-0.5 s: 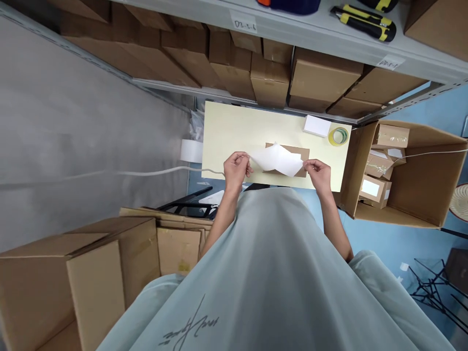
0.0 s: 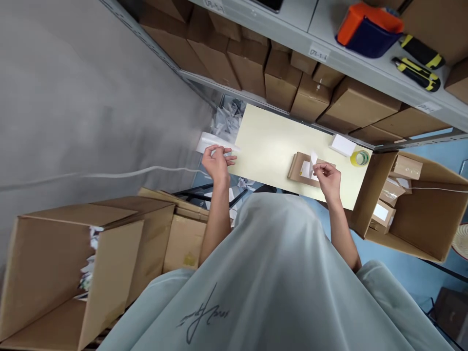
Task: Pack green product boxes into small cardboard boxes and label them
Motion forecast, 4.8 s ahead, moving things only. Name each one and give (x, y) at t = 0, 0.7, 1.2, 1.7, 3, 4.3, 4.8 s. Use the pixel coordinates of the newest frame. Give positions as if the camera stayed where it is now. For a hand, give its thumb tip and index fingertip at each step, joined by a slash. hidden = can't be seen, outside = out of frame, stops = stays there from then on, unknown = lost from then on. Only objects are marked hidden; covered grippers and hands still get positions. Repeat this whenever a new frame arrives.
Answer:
white shipping label: (313, 163) (275, 150) (309, 156) (329, 167) (345, 167) (316, 174) (317, 173)
left hand: (223, 145)/(219, 148) (256, 140)/(252, 136) (305, 163)/(297, 164) (320, 169)/(312, 169) (315, 164)/(311, 164) (305, 171)/(302, 173) (309, 171)/(303, 173)
right hand: (315, 168)/(314, 170) (288, 160)/(288, 164) (306, 180)/(303, 179) (341, 174)/(335, 176) (349, 174)/(343, 177) (322, 179)/(320, 180) (321, 179)/(318, 180)

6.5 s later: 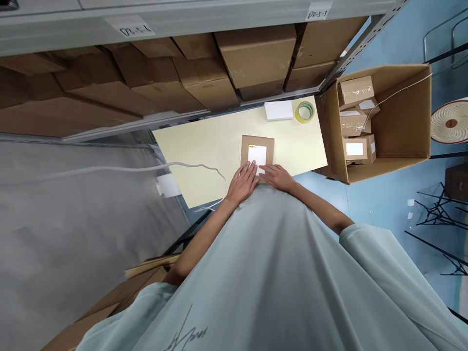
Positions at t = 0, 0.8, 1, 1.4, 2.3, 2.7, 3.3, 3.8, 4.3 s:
white shipping label: (257, 158) (258, 149) (257, 151) (255, 152) (256, 147) stops
small brown cardboard box: (257, 158) (258, 148) (258, 150) (256, 151) (256, 147) stops
orange and blue tape dispenser: outside outside outside outside outside (241, 93) (278, 155) (287, 159) (304, 163)
left hand: (258, 179)/(259, 164) (255, 165)/(250, 150) (251, 169)/(249, 155) (248, 145)/(247, 132) outside (203, 104)/(186, 80) (253, 161)/(252, 150) (266, 164)/(265, 165) (257, 181)/(255, 183)
right hand: (263, 178)/(257, 178) (265, 163)/(260, 150) (267, 165)/(263, 158) (260, 142)/(258, 143) outside (242, 108)/(248, 105) (281, 166)/(283, 162) (290, 170)/(290, 166) (308, 172)/(312, 171)

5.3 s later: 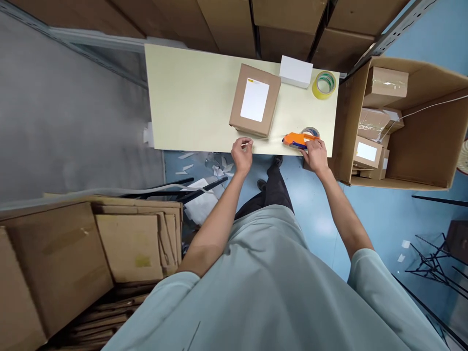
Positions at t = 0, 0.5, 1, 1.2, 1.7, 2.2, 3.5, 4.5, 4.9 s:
white shipping label: (254, 99) (254, 99) (254, 99) (254, 99) (254, 96) (249, 104) (244, 127) (227, 94) (229, 96)
small brown cardboard box: (254, 101) (254, 101) (254, 101) (254, 101) (252, 101) (246, 108) (237, 127) (230, 105) (229, 106)
orange and blue tape dispenser: (301, 140) (298, 137) (294, 142) (291, 141) (283, 145) (296, 138) (292, 133) (260, 148) (277, 142)
left hand: (250, 143)/(251, 142) (251, 136)/(250, 134) (246, 132)/(230, 130) (240, 112)/(213, 109) (265, 122)/(242, 86) (253, 130)/(240, 93) (234, 151)/(247, 119) (244, 98)/(204, 85) (245, 107)/(219, 82)
right hand: (300, 148)/(303, 147) (297, 143)/(299, 142) (294, 143)/(296, 144) (293, 141)/(295, 142) (288, 141)/(288, 145) (302, 134)/(300, 138) (300, 123)/(295, 129) (271, 145)/(268, 147) (289, 136)/(284, 135)

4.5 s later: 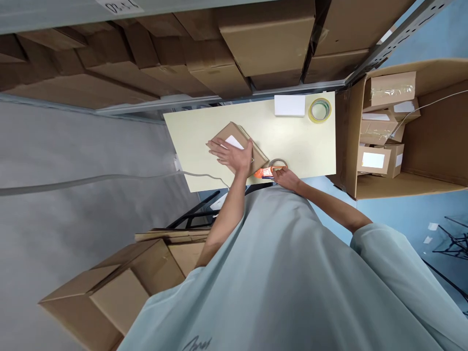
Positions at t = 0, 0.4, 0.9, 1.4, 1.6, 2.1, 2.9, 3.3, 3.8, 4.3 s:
white shipping label: (234, 144) (236, 146) (246, 152) (248, 153) (245, 152) (245, 160) (253, 158) (254, 160) (232, 168) (232, 168)
small brown cardboard box: (238, 151) (238, 153) (244, 156) (243, 155) (241, 156) (241, 160) (248, 160) (247, 162) (232, 169) (232, 169)
orange and blue tape dispenser: (269, 171) (284, 162) (273, 154) (272, 165) (280, 169) (302, 146) (284, 153) (288, 122) outside outside
left hand: (249, 140)/(214, 139) (251, 148)/(225, 133) (261, 162)/(246, 136) (259, 166)/(239, 138) (253, 168)/(238, 139) (252, 176)/(243, 145) (256, 177)/(257, 145) (263, 179)/(259, 144) (226, 69)/outside (175, 52)/outside
right hand: (278, 174)/(276, 174) (293, 164)/(289, 161) (281, 157)/(277, 151) (279, 169)/(276, 163) (287, 171)/(284, 165) (302, 154)/(301, 145) (282, 160)/(286, 157) (281, 132)/(293, 130) (195, 3)/outside outside

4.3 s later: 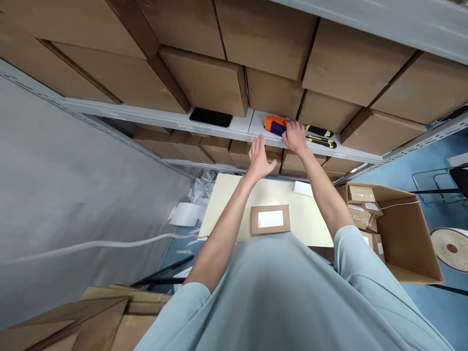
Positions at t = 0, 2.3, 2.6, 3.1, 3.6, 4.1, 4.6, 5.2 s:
white shipping label: (271, 218) hidden (281, 207) (282, 210) hidden hidden hidden hidden
small brown cardboard box: (270, 219) (278, 213) (279, 208) (279, 210) (281, 210) (280, 217) (299, 224) (371, 225)
left hand: (274, 160)/(263, 133) (264, 207)/(264, 205) (264, 215)/(260, 205) (267, 221)/(263, 209) (265, 214)/(262, 206) (266, 210)/(264, 205) (288, 212)/(285, 209) (368, 227)/(360, 220)
right hand: (283, 129)/(284, 122) (292, 209)/(288, 208) (296, 216)/(293, 214) (295, 219)/(293, 214) (298, 216)/(301, 209) (299, 216)/(301, 214) (324, 228)/(321, 226) (404, 243)/(397, 236)

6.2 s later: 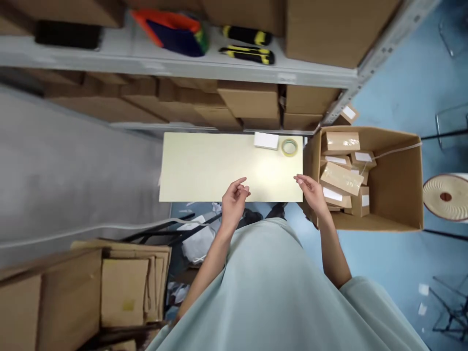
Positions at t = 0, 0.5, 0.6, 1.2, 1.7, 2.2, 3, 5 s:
green and pink product box: hidden (232, 330) (232, 330) (232, 330) (232, 330) (232, 330) (232, 330) (232, 307)
left hand: (248, 186)/(246, 180) (77, 288)/(73, 276) (36, 335)/(35, 322) outside outside outside outside (243, 313)/(244, 312)
right hand: (298, 180)/(293, 177) (92, 261)/(105, 249) (34, 312)/(56, 292) outside outside outside outside (227, 319)/(221, 317)

